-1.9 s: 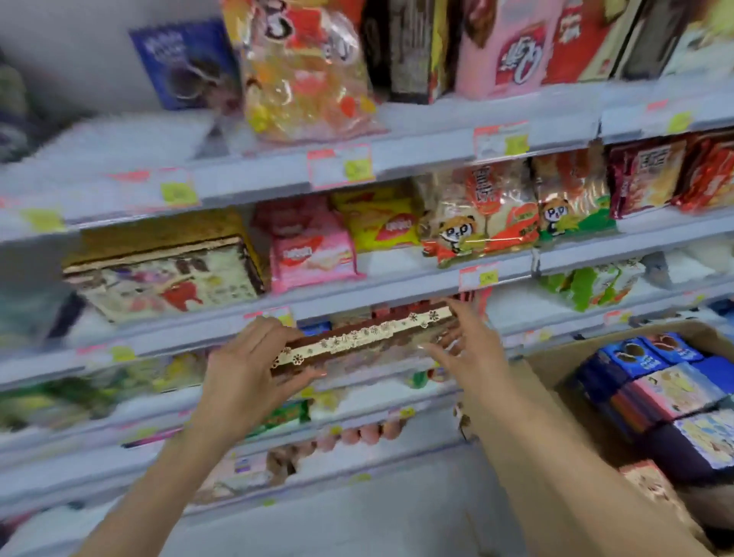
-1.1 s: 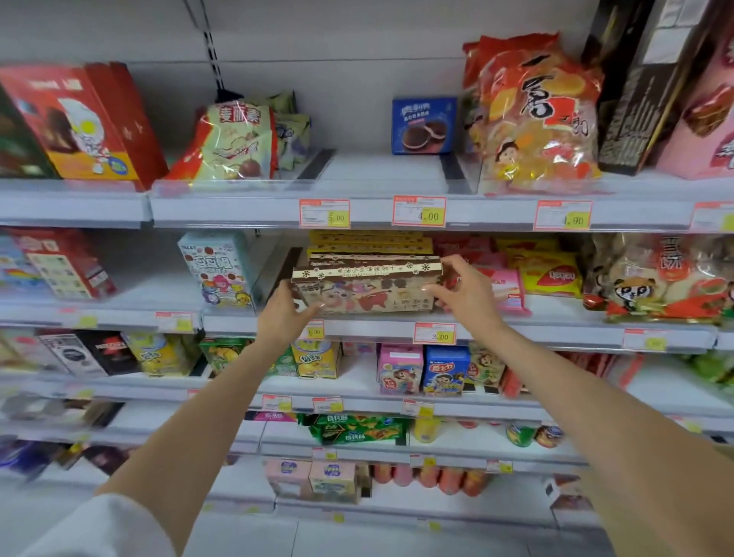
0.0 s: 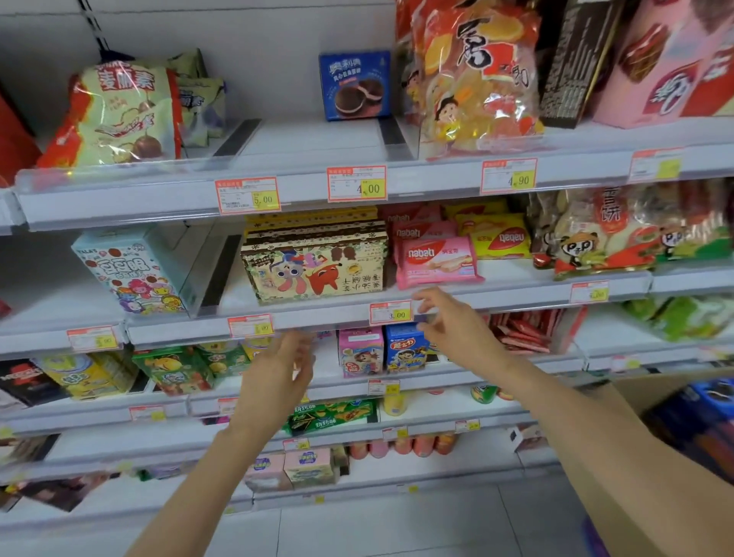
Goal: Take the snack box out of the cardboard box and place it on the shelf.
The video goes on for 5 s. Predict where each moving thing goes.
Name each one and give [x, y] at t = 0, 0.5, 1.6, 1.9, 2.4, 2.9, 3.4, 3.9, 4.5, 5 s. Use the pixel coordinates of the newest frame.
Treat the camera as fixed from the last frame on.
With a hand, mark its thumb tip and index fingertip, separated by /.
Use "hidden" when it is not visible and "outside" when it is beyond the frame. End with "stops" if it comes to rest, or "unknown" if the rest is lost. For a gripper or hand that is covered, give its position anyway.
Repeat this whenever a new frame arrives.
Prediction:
red cartoon snack box: outside outside outside outside outside [684, 413] [663, 428] [624, 426] [397, 437] [180, 469]
red cartoon snack box: hidden hidden outside outside outside outside outside outside [501, 449] [301, 431]
left hand: [307, 358]/[306, 343] [496, 446]/[497, 441] [711, 539]/[722, 523] outside/[711, 511] outside/[721, 477] [706, 425]/[677, 396] [683, 436]/[656, 413] [647, 430]/[606, 403] [402, 440]/[365, 429] [172, 465]/[128, 478]
right hand: [419, 323]/[415, 296] [572, 471]/[556, 443] outside outside/[727, 499] outside [711, 502]/[692, 477] [727, 533]/[726, 514] outside [501, 436]/[506, 398] [290, 407]/[298, 370]

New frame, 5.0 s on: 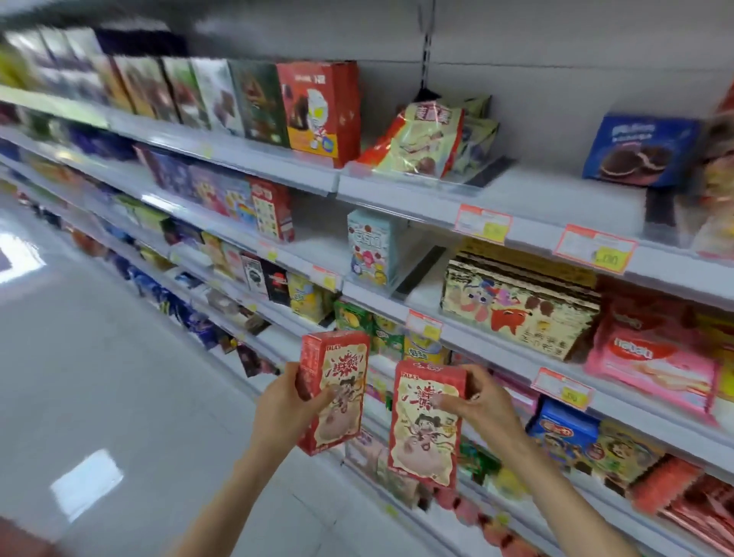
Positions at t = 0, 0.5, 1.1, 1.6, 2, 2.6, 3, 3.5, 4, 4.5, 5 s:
red cartoon snack box: [335, 390] [203, 325] [190, 281] [193, 266] [205, 247] [207, 241] [241, 239] [317, 214] [327, 207] hidden hidden
red cartoon snack box: [427, 424] [274, 322] [216, 278] [248, 234] [280, 207] [295, 214] hidden hidden hidden hidden hidden
left hand: [335, 384]/[310, 374] [202, 317]/[186, 312] [195, 267]/[198, 275] [192, 252]/[192, 257] [203, 237]/[205, 235] [201, 230]/[205, 228] [234, 231]/[242, 223] [263, 258]/[266, 241] [271, 266]/[277, 243] [262, 271]/[271, 252] [286, 331]/[299, 316]
right hand: [428, 400]/[445, 376] [278, 305]/[298, 289] [221, 251]/[236, 254] [264, 228]/[282, 218] [287, 214]/[310, 199] [301, 218]/[307, 208] [230, 244]/[260, 234] [318, 207]/[333, 213] [319, 212]/[339, 197] [314, 221]/[321, 207] [309, 337]/[319, 328]

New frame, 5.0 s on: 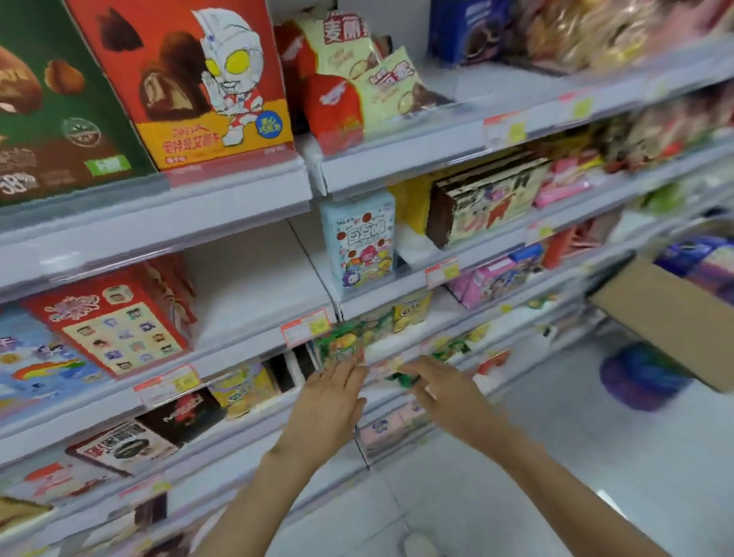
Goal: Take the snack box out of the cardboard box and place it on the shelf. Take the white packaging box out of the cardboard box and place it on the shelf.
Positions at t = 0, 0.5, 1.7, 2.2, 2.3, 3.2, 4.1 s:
left hand: [357, 415]/[360, 383] [628, 404]/[630, 390] outside outside outside outside outside
right hand: [413, 382]/[396, 367] [700, 457]/[679, 428] outside outside outside outside outside

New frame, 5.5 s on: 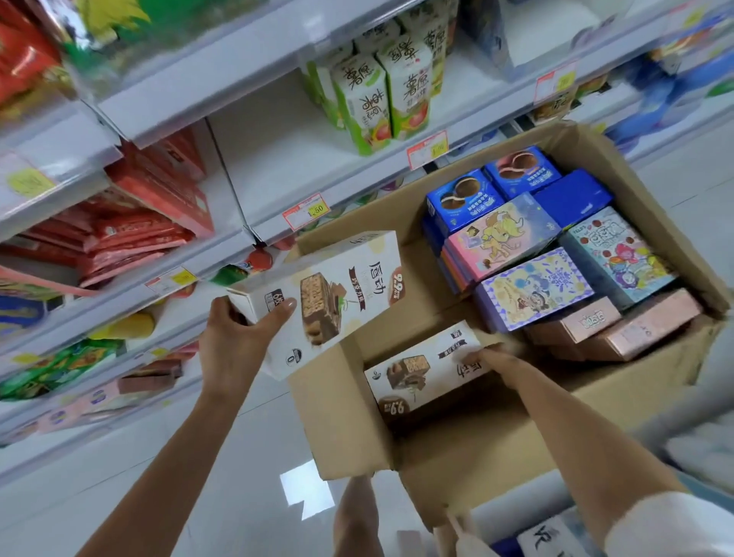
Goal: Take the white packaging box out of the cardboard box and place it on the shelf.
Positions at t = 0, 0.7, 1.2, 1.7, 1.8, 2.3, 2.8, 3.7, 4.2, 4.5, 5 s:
white chocolate wafer box: [323, 303] [348, 297] [315, 304] [273, 321] [264, 328] [228, 325] [152, 337] outside outside outside outside
white chocolate wafer box: [427, 370] [422, 354] [405, 319] [405, 320] [405, 319] [405, 328] [340, 359] outside outside outside outside
left hand: [294, 300]/[256, 304] [304, 298]/[290, 315] [265, 314]/[253, 305] [224, 340]/[209, 333] [211, 348]/[200, 341] [181, 338]/[151, 340] [65, 331]/[60, 346] outside outside outside outside
right hand: [460, 369]/[465, 358] [438, 332]/[463, 332] [403, 322]/[437, 340] [393, 288]/[445, 316] [386, 299]/[438, 317] [409, 316]/[449, 284] [377, 331]/[401, 293] outside outside outside outside

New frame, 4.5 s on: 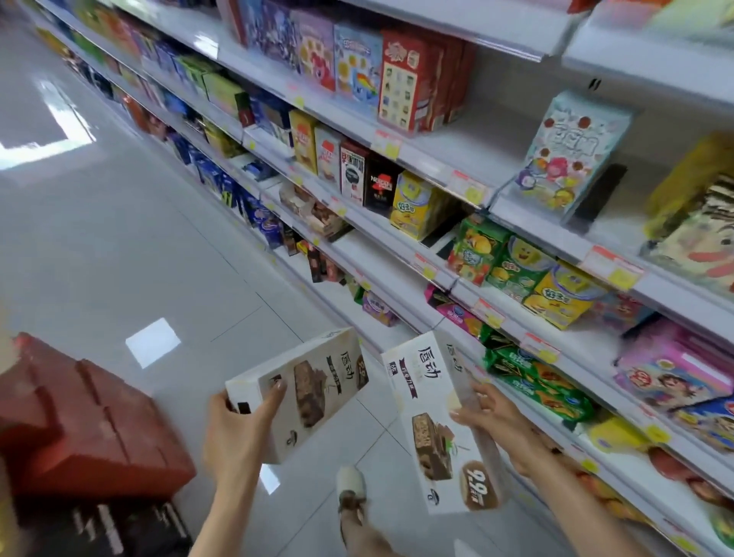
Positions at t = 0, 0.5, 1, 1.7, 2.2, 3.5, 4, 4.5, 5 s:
white chocolate wafer box: [303, 393] [255, 299] [258, 247] [266, 259] [326, 267] [377, 258] [366, 263] stops
white chocolate wafer box: [443, 423] [366, 315] [351, 267] [363, 246] [358, 240] hidden hidden hidden hidden
left hand: [277, 378]/[243, 394] [235, 268]/[207, 282] [244, 218]/[225, 225] [250, 235]/[241, 243] [300, 238]/[301, 231] [347, 252]/[351, 230] [316, 278]/[327, 275] [311, 310]/[330, 301] [447, 475]/[458, 493]
right hand: [449, 416]/[459, 391] [367, 317]/[385, 302] [344, 294]/[364, 267] [366, 256]/[373, 244] [341, 284]/[354, 267] [377, 276]/[402, 262] [348, 307]/[356, 298] [347, 337]/[362, 325] outside

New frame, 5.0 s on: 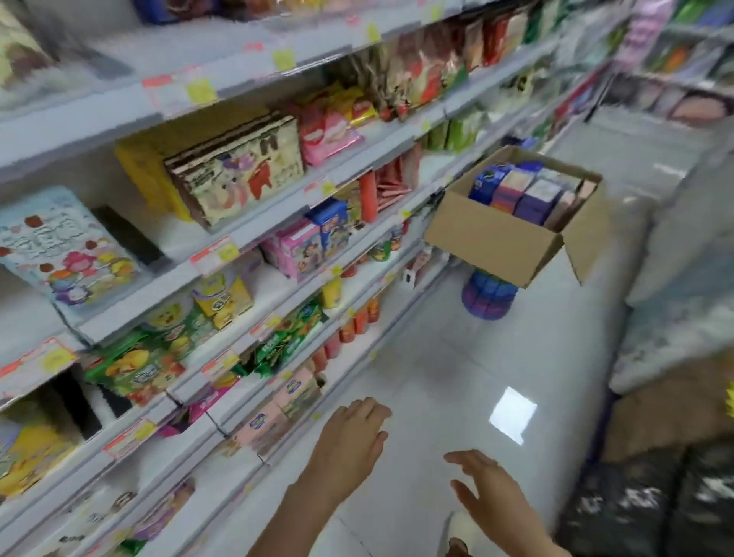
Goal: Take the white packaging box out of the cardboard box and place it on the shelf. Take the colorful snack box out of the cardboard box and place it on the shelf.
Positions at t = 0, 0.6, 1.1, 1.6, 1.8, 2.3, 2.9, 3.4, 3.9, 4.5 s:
purple and yellow cartoon snack box: [539, 195] [539, 195] [539, 195] [539, 195] [539, 195] [541, 196] [538, 185] [523, 189] [522, 190] [509, 202]
purple and yellow cartoon snack box: hidden hidden hidden hidden hidden hidden [555, 177] [542, 192] [556, 171] [535, 163]
left hand: [388, 427]/[398, 418] [509, 324]/[511, 316] [515, 223]/[517, 220] [567, 172]/[565, 177] [574, 170]/[574, 172] [559, 169]/[557, 168] [551, 171]/[532, 177] [529, 177]/[519, 178] [534, 175]/[521, 184] [519, 186]/[505, 198]
right hand: [450, 476]/[438, 449] [574, 333]/[563, 320] [569, 228]/[560, 222] [595, 207]/[586, 204] [598, 198]/[587, 196] [545, 186]/[546, 194] [556, 178]/[548, 190] [541, 193]/[539, 204] [568, 173]/[558, 181] [545, 166]/[541, 173]

